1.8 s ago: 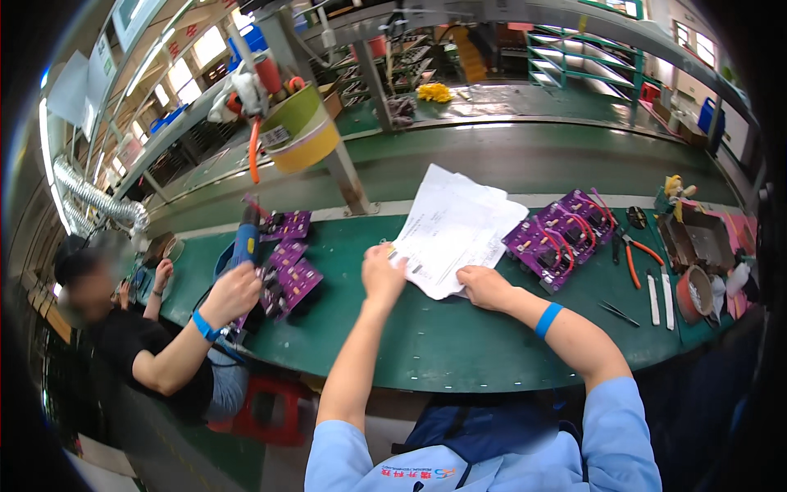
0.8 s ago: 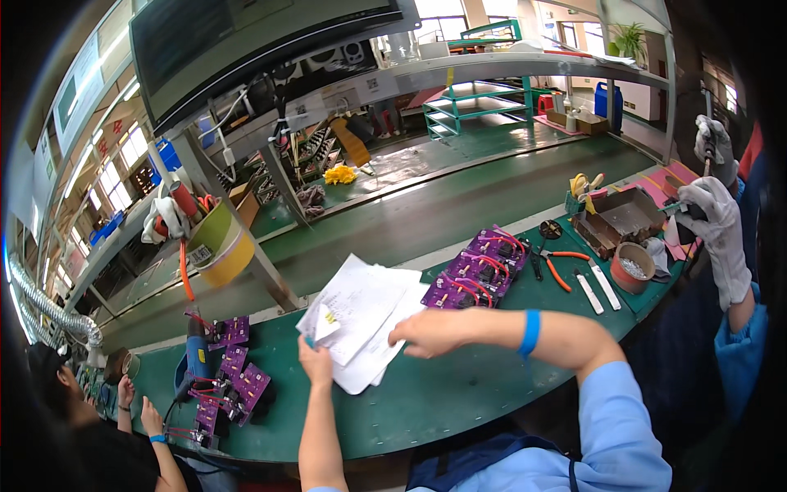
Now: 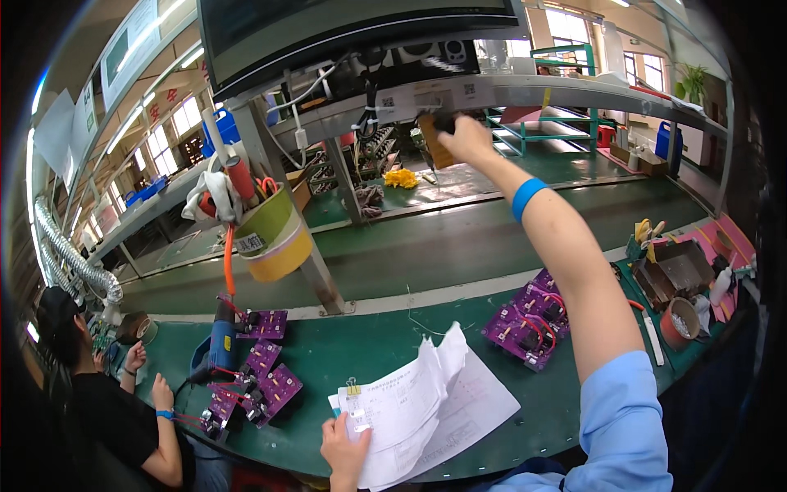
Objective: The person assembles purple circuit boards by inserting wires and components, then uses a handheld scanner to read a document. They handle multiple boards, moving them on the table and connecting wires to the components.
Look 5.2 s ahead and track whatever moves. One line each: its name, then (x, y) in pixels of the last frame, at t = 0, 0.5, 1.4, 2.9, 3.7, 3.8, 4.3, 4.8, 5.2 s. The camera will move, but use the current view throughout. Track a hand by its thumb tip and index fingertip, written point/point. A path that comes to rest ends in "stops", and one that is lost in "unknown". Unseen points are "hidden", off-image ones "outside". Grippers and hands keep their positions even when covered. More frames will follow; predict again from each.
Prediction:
paper stack with yellow binder clip: (412, 412) (430, 413) (430, 411) (445, 406) (450, 456) (453, 457) (448, 458) stops
black corded handheld scanner: (445, 123) (491, 173) (456, 295) (435, 312) (461, 298) (463, 298) (461, 298) (456, 308) (451, 298)
left hand: (362, 433)/(345, 416) (457, 461)/(451, 432) (373, 418)/(347, 384) (397, 403)/(387, 387) (389, 459)/(383, 442) (396, 460)/(388, 442) (391, 455)/(367, 437) (385, 468)/(371, 460) (380, 460)/(368, 453)
right hand: (439, 136)/(453, 127) (479, 163)/(484, 174) (446, 289)/(441, 296) (417, 334)/(420, 309) (443, 315)/(448, 295) (445, 315)/(448, 296) (444, 317)/(447, 297) (439, 320)/(442, 302) (429, 317)/(437, 294)

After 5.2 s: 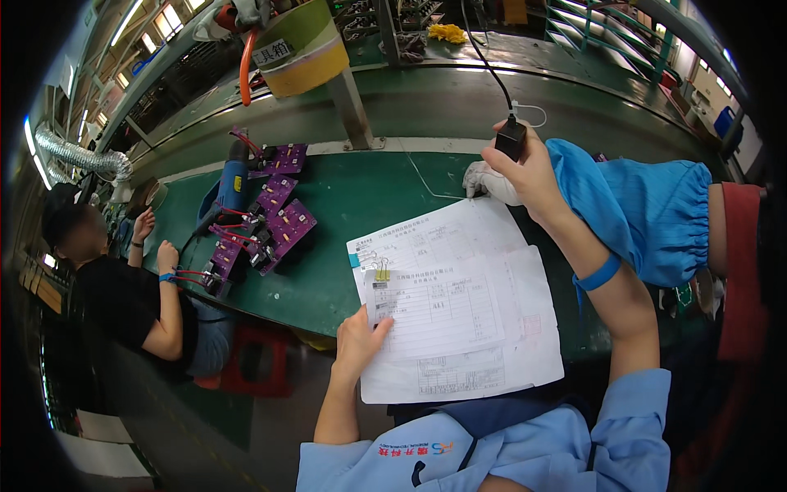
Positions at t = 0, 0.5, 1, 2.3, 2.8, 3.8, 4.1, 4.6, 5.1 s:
paper stack with yellow binder clip: (457, 326) (459, 327) (448, 318) (453, 290) (492, 271) (485, 270) (486, 271) (485, 271) (471, 288)
black corded handheld scanner: (510, 139) (513, 135) (514, 134) (533, 136) (519, 150) (528, 156) (535, 149) (537, 144) (542, 142)
left hand: (389, 320)/(377, 311) (391, 318)/(377, 317) (384, 313)/(383, 304) (399, 289)/(396, 277) (452, 256)/(444, 246) (440, 252)/(432, 242) (438, 252)/(431, 243) (438, 254)/(431, 246) (418, 284)/(409, 271)
right hand: (483, 152)/(493, 132) (476, 151)/(495, 112) (483, 149)/(496, 112) (501, 149)/(516, 115) (507, 166)/(511, 142) (520, 170)/(516, 136) (521, 163)/(526, 130) stops

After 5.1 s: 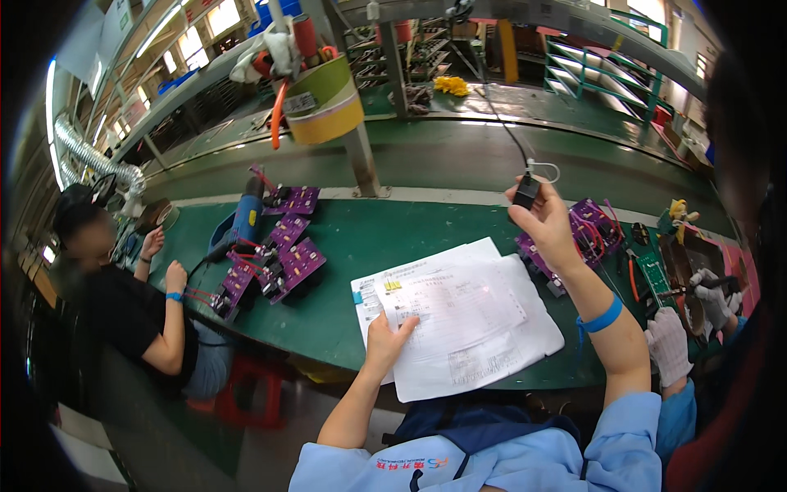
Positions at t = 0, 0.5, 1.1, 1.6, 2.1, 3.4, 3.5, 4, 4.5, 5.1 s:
paper stack with yellow binder clip: (465, 325) (450, 358) (449, 360) (450, 347) (459, 337) (478, 335) stops
black corded handheld scanner: (526, 192) (522, 195) (517, 201) (515, 200) (515, 203) (499, 207) (499, 207) (524, 190) stops
left hand: (415, 320)/(408, 309) (390, 354)/(361, 331) (389, 327)/(355, 298) (379, 312)/(379, 303) (382, 314)/(372, 294) (413, 308)/(416, 299) (414, 307)/(415, 298) (414, 308)/(415, 300) (413, 309)/(414, 301) (402, 309)/(399, 294)
right hand: (511, 210)/(518, 180) (508, 209)/(513, 181) (504, 211)/(509, 185) (502, 214)/(504, 188) (503, 214)/(507, 188) (486, 223)/(494, 183) (487, 224)/(494, 184) (505, 207)/(519, 173) stops

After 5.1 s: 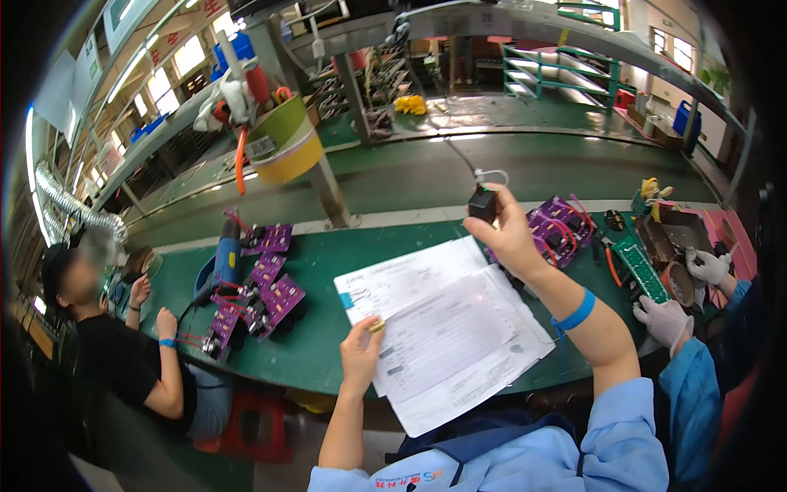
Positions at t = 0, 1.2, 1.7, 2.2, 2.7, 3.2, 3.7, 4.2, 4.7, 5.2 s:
paper stack with yellow binder clip: (457, 347) (453, 347) (449, 346) (427, 323) (419, 325) (379, 313) (367, 280) (524, 310) (636, 61) outside
paper stack with blue binder clip: (412, 282) (412, 282) (412, 282) (422, 309) (429, 301) (407, 306) (428, 296) (658, 367) (654, 76) (606, 3)
black corded handheld scanner: (482, 205) (461, 43) hidden hidden hidden hidden hidden hidden hidden hidden
left hand: (383, 332)/(378, 318) (381, 338)/(370, 326) (374, 333)/(370, 328) (342, 311)/(347, 310) (367, 314)/(368, 312) (314, 318)/(305, 301) (273, 310)/(257, 292) (383, 273)/(368, 277) (584, 50)/(584, 50) (577, 5)/outside
right hand: (465, 222)/(476, 191) (459, 37)/(463, 46) (429, 248)/(422, 235) (400, 289)/(399, 282) (389, 289)/(384, 286) (395, 265)/(394, 258) (369, 273)/(371, 264) (601, 255)/(602, 239) (723, 293)/(735, 282) (694, 132)/(695, 130)

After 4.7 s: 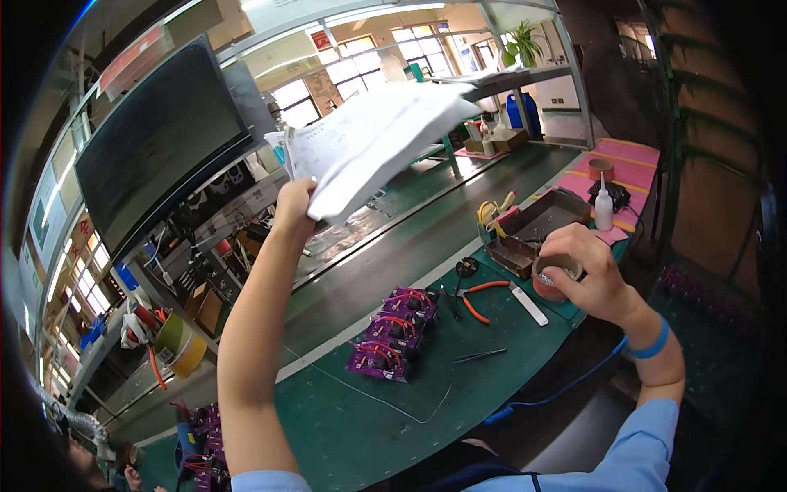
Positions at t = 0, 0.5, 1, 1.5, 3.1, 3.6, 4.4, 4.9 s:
paper stack with yellow binder clip: (369, 145) (352, 92) (358, 118) (358, 112) hidden hidden hidden hidden
paper stack with blue binder clip: (371, 154) (350, 98) (360, 127) (362, 121) hidden hidden hidden hidden
left hand: (317, 181)/(324, 176) (333, 117)/(331, 112) (349, 130)/(349, 134) (364, 117)/(363, 131) (282, 473)/(278, 469) (286, 478)/(280, 474) (212, 468)/(195, 470) (203, 425)/(208, 434)
right hand: (549, 272)/(552, 253) (467, 146)/(468, 142) (398, 111)/(406, 97) (370, 110)/(378, 98) unknown

